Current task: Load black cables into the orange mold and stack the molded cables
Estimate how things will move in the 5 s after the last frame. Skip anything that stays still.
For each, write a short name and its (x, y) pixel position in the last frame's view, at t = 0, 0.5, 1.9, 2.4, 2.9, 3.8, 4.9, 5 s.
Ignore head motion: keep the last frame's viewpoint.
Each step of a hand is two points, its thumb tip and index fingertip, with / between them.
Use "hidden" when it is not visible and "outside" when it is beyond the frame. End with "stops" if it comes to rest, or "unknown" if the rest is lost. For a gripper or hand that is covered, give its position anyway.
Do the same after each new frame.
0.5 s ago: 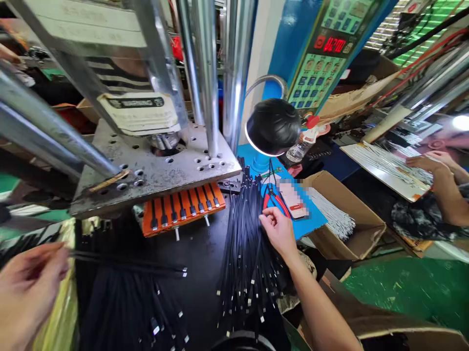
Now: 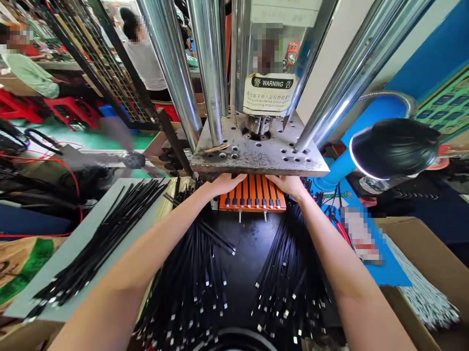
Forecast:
bunch of black cables: (253, 193) (256, 192) (157, 213) (202, 249) hidden hidden hidden hidden
pair of black cables: (205, 226) (205, 226) (205, 226) (205, 226) (188, 215) (217, 196) (232, 191) (233, 192)
left hand: (245, 174)/(239, 169) (255, 165)/(256, 157) (162, 245)/(166, 238) (211, 284)/(224, 289) unknown
right hand: (266, 172)/(266, 165) (277, 153)/(276, 151) (274, 225)/(276, 228) (210, 264)/(207, 275) (209, 233)/(210, 232) (230, 174)/(234, 181) (256, 186)/(259, 187) (275, 193)/(279, 196)

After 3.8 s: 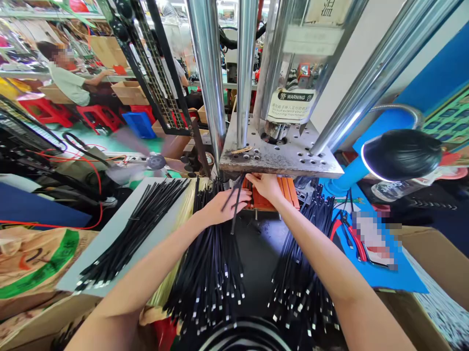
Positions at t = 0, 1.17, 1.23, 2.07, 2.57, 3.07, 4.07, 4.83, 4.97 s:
pair of black cables: (237, 193) (249, 190) stops
pair of black cables: hidden hidden hidden (269, 227) (259, 209) (269, 195) (260, 191) stops
pair of black cables: hidden hidden hidden hidden hidden hidden hidden (297, 223) (275, 232)
left hand: (245, 204)/(250, 202) (250, 171)/(247, 166) (241, 175)/(241, 171) (246, 201)/(248, 205) (272, 175)/(263, 187) (266, 199)/(266, 198) (271, 168)/(268, 161) (221, 189)/(218, 189) (241, 198)/(234, 203)
right hand: (248, 174)/(251, 181) (272, 186)/(274, 187) (289, 193)/(292, 197) (266, 229)/(262, 236) (253, 233)/(251, 237) (262, 178)/(265, 186) (265, 181)/(266, 185) (299, 207)/(299, 212) (279, 213)/(274, 217)

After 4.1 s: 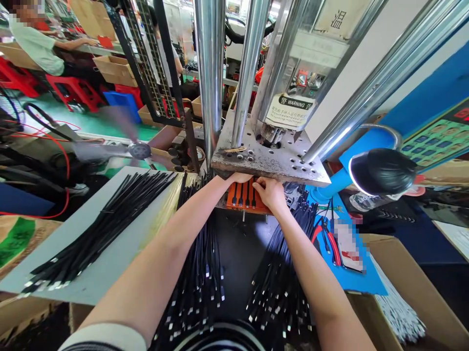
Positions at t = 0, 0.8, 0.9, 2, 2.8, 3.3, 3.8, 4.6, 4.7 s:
pair of black cables: hidden (283, 229) (262, 237) (261, 220) (269, 211) (264, 199) (264, 196) stops
left hand: (263, 171)/(260, 163) (210, 188)/(207, 188) (232, 200)/(223, 204) (303, 210)/(280, 206) (259, 221)/(267, 209) (269, 196)/(266, 185) unknown
right hand: (256, 184)/(256, 188) (287, 212)/(286, 218) (268, 218)/(263, 221) (250, 229)/(243, 233) (267, 186)/(265, 191) (272, 184)/(271, 185) (265, 187)/(270, 189) (303, 223)/(308, 223) (301, 222)/(304, 222)

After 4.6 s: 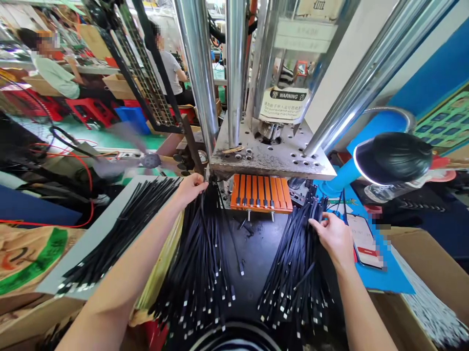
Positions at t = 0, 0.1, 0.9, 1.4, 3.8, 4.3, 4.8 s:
pair of black cables: (320, 232) (316, 229) (271, 211) (304, 193) hidden hidden hidden
left hand: (210, 184)/(205, 187) (217, 191)/(213, 191) (292, 189)/(278, 200) (295, 201)/(298, 193) unknown
right hand: (311, 218)/(318, 218) (308, 218)/(313, 218) (259, 231)/(256, 235) (283, 179)/(284, 189) (314, 321)/(313, 315) (324, 316)/(326, 310) unknown

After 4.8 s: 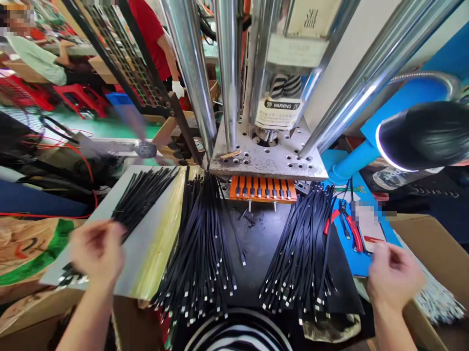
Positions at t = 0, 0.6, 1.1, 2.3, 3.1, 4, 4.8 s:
pair of black cables: hidden hidden (293, 228) (214, 218) (205, 206) (207, 206) (210, 215)

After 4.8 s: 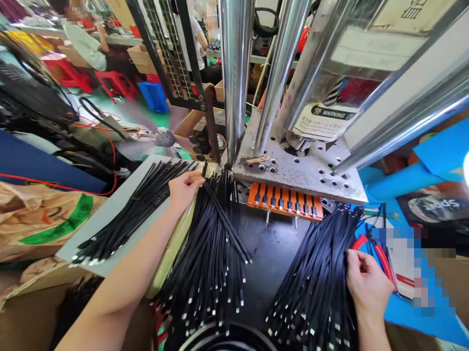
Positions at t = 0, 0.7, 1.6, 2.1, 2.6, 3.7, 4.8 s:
bunch of black cables: (285, 201) (285, 201) (283, 192) (289, 194) (316, 203) (140, 185) hidden
pair of black cables: (224, 216) (224, 216) (229, 229) (229, 229) (229, 229) (215, 208) (241, 192)
left hand: (204, 181)/(201, 176) (203, 179)/(202, 179) (285, 170)/(273, 160) (294, 159)/(290, 150) (304, 168)/(306, 170) (143, 197)/(130, 194) (256, 214)/(265, 203)
right hand: (350, 251)/(350, 254) (351, 250)/(350, 254) (295, 162)/(297, 155) (335, 172)/(330, 178) (373, 213)/(373, 205) (230, 231)/(230, 228) (266, 174)/(264, 176)

